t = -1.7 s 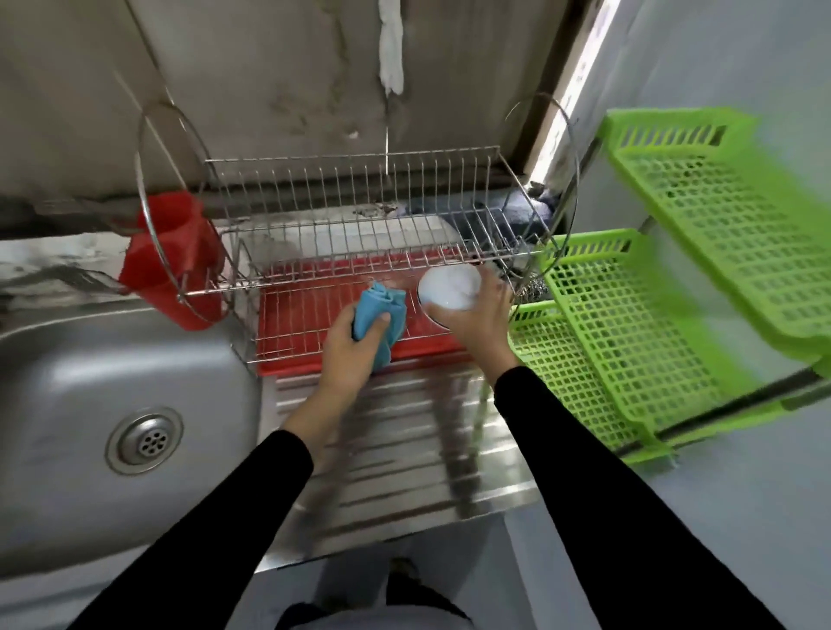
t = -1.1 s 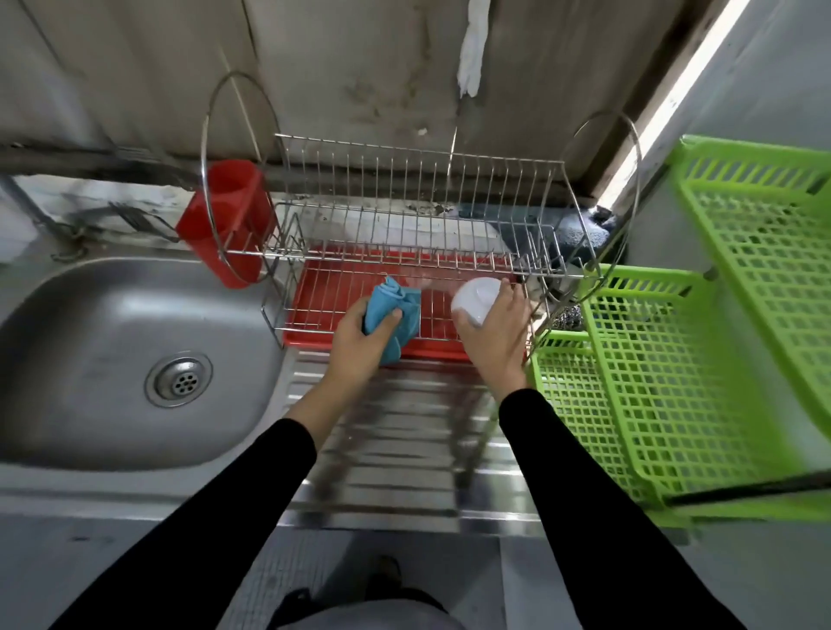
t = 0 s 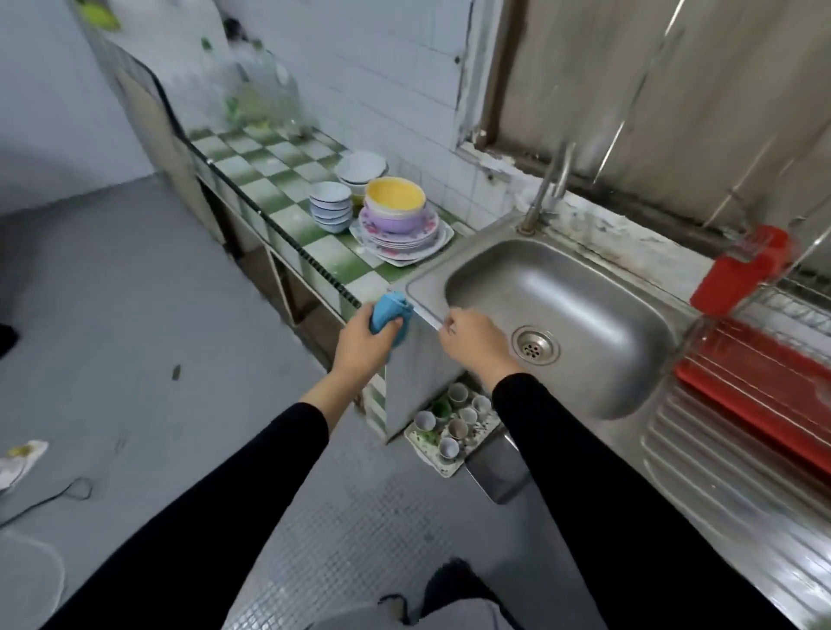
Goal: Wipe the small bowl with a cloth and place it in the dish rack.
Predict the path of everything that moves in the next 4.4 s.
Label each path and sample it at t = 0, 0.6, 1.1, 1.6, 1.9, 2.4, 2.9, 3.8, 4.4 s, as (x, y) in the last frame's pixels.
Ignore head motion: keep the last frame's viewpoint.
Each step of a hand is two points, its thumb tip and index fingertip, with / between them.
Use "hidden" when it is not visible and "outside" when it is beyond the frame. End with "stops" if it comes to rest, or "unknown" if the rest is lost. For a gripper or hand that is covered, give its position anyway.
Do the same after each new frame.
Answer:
blue cloth: (392, 314) (287, 263) (287, 188) (299, 158) (307, 158) (321, 155) (322, 146) (329, 142) (330, 143)
small white bowl with blue stripes: (330, 195) (330, 195) (330, 195) (330, 195) (330, 195) (331, 197) (336, 181) (338, 168) (340, 167)
left hand: (397, 318)/(391, 318) (290, 266)/(286, 263) (289, 186)/(287, 186) (300, 153)/(301, 155) (310, 152)/(311, 153) (324, 149)/(326, 149) (323, 140)/(325, 141) (330, 137)/(333, 136) (331, 138)/(334, 139)
right hand: (445, 325)/(449, 330) (335, 265)/(342, 265) (341, 204)/(346, 209) (342, 191)/(347, 200) (338, 192)/(357, 196) (344, 203)/(352, 208) (352, 185)/(357, 187) (353, 175)/(362, 167) (350, 176)/(358, 171)

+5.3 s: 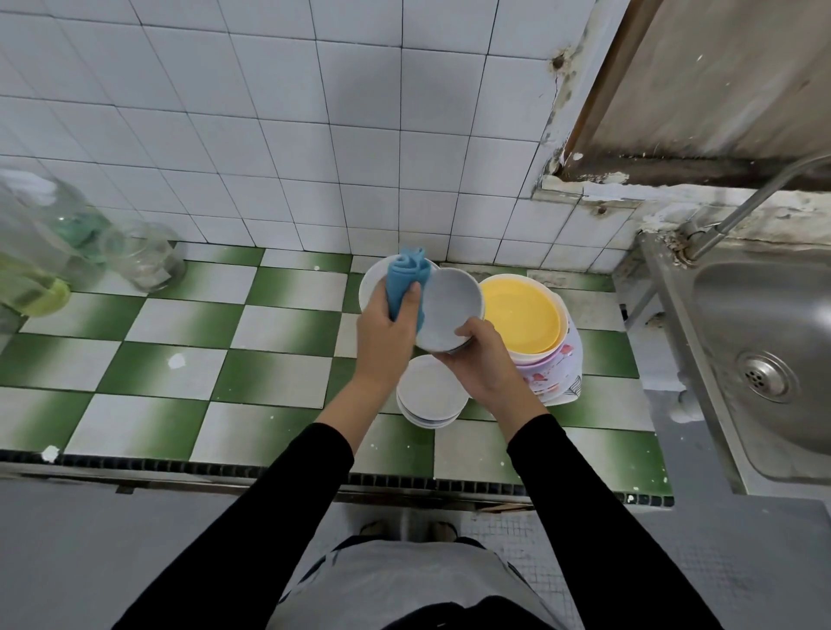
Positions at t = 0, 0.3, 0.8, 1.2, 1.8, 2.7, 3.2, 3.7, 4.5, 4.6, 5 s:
blue cloth: (408, 281) (447, 308) (448, 301) (469, 314) (450, 278) (431, 295) (425, 290) (436, 305) (417, 295) (406, 297) (407, 327)
small white bowl with blue stripes: (444, 309) (444, 302) (451, 304) (450, 294) (445, 285) (457, 312) (449, 312) (447, 313) (457, 292) stops
left hand: (411, 283)/(415, 280) (471, 323)/(462, 296) (466, 323)/(451, 279) (466, 310)/(447, 337) (472, 309)/(465, 269) (424, 291)/(405, 257) (447, 312)/(423, 270) (460, 328)/(458, 303) (448, 307)/(438, 297) (449, 292)/(434, 280) (403, 292)/(408, 299)
right hand: (448, 324)/(448, 309) (482, 296)/(444, 296) (486, 288)/(446, 293) (482, 277)/(447, 280) (476, 266)/(440, 271) (485, 286)/(448, 292) (470, 289)/(432, 294) (470, 287)/(440, 298) (493, 282)/(450, 292) (499, 289)/(452, 296) (501, 305)/(481, 289)

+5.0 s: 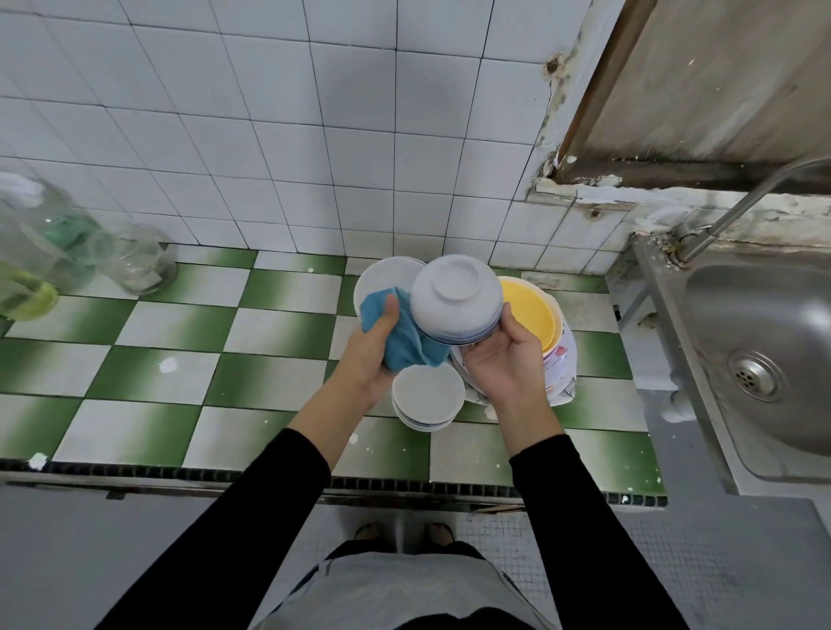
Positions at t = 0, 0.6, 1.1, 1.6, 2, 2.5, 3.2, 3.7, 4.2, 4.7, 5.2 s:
blue cloth: (403, 331) (434, 270) (440, 275) (411, 278) (431, 294) (439, 278) (412, 278) (440, 301) (423, 268) (436, 298) (443, 296)
small white bowl with blue stripes: (456, 299) (448, 314) (454, 318) (459, 303) (465, 286) (452, 309) (452, 315) (460, 303) (450, 301) (463, 308) (458, 309)
left hand: (399, 296)/(404, 303) (439, 280)/(447, 261) (442, 284)/(449, 261) (404, 271)/(419, 262) (454, 324)/(443, 276) (441, 297)/(444, 257) (409, 271)/(426, 277) (455, 336)/(458, 289) (422, 272)/(432, 262) (447, 317)/(437, 281) (435, 315)/(435, 269)
right hand: (497, 308)/(476, 292) (458, 294)/(438, 306) (466, 295)/(451, 313) (503, 282)/(484, 278) (489, 282)/(462, 272) (471, 281)/(446, 277) (492, 289)/(473, 290) (477, 292)/(455, 286) (484, 284)/(464, 287) (489, 296)/(473, 292) (477, 309)/(469, 308)

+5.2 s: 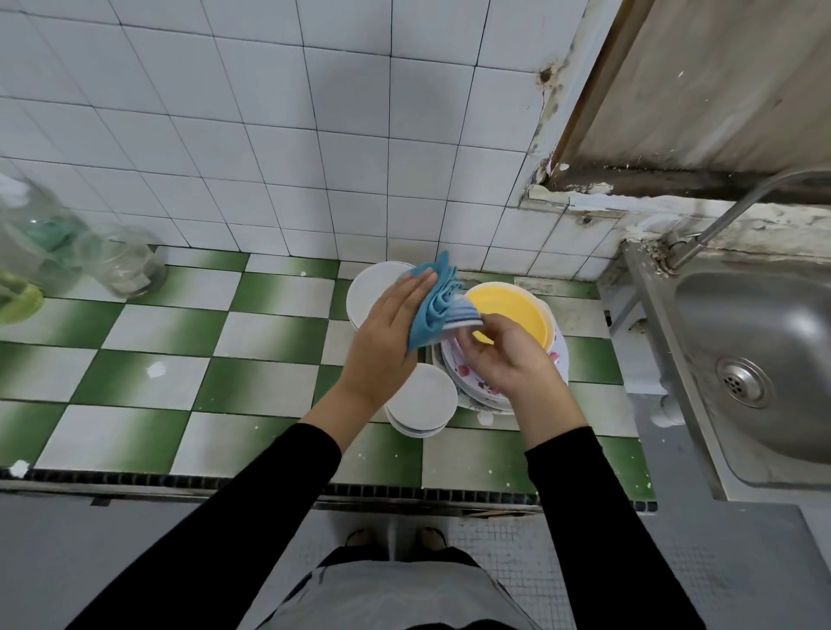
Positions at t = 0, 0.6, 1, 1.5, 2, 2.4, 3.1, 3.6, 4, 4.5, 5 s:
blue cloth: (436, 303) (404, 297) (435, 303) (461, 343) (448, 358) (443, 359) (439, 335) (452, 334) (597, 367) outside outside
small white bowl with blue stripes: (451, 316) (462, 334) (461, 320) (455, 328) (466, 322) (455, 321) (440, 331) (498, 328) (661, 383) outside outside
left hand: (428, 322)/(427, 276) (407, 281)/(406, 280) (463, 337)/(448, 285) (463, 353)/(466, 369) (440, 379)/(464, 333) (430, 366)/(443, 354) (437, 352)/(456, 330) (444, 322)/(451, 321) (598, 349)/(608, 344) outside outside
right hand: (470, 315)/(462, 315) (489, 309)/(454, 324) (485, 301)/(439, 304) (487, 306)/(445, 312) (494, 305)/(439, 317) (482, 300)/(431, 317) (461, 305)/(427, 315) (528, 306)/(485, 310) (745, 394)/(690, 374) outside outside

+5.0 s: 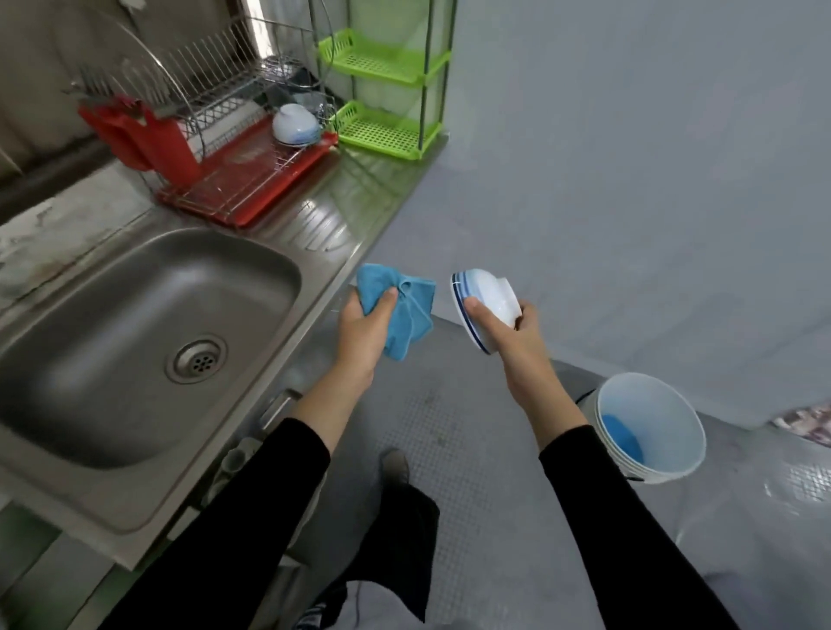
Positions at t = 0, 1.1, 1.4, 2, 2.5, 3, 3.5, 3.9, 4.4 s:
blue cloth: (396, 307) (265, 150) (252, 155) (253, 159) (258, 212) (211, 428) outside outside outside
small white bowl with blue stripes: (484, 309) (304, 157) (265, 170) (259, 173) (260, 165) (260, 165) hidden hidden hidden
left hand: (392, 290)/(390, 289) (255, 139)/(252, 146) (239, 145)/(235, 149) (240, 152)/(238, 151) (248, 205)/(246, 214) (203, 428)/(199, 442) outside outside outside
right hand: (472, 304)/(497, 296) (299, 123)/(308, 114) (269, 149)/(271, 122) (269, 145)/(262, 122) (266, 199)/(259, 201) (221, 368)/(225, 368) (89, 617)/(92, 612) outside outside

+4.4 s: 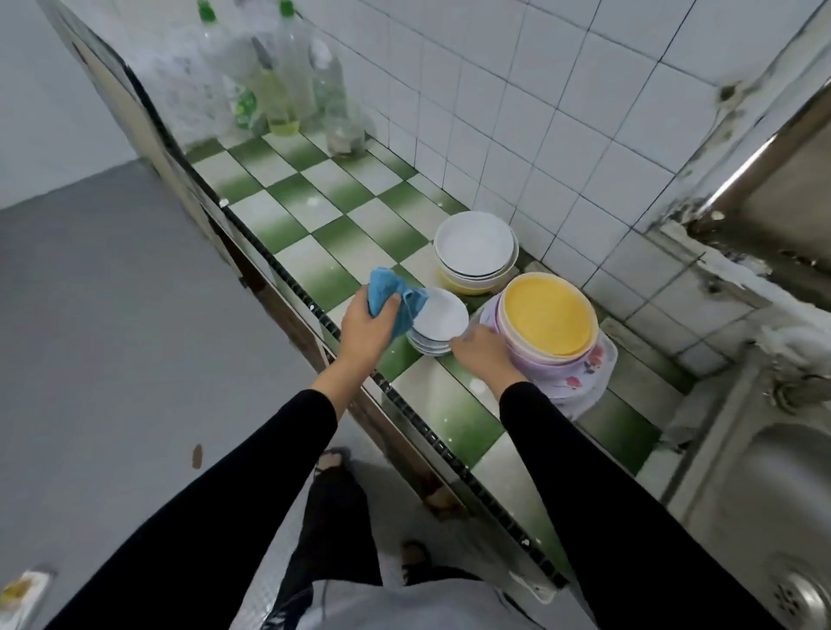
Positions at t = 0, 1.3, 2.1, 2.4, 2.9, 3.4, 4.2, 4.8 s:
blue cloth: (395, 299) (408, 247) (414, 251) (416, 251) (422, 250) (420, 246) (490, 258) (526, 264)
small white bowl with blue stripes: (439, 316) (436, 320) (459, 296) (463, 292) (461, 287) (477, 279) (499, 246) (521, 258)
left hand: (397, 295)/(392, 294) (409, 242)/(408, 237) (416, 244)/(415, 242) (418, 244)/(418, 243) (423, 244)/(422, 241) (423, 240)/(422, 238) (494, 271)/(508, 272) (536, 284)/(553, 262)
right hand: (453, 339)/(469, 335) (461, 339)/(471, 334) (481, 316)/(492, 301) (481, 313)/(496, 302) (475, 302)/(486, 291) (466, 302)/(502, 284) (534, 247)/(503, 246) (557, 276)/(529, 259)

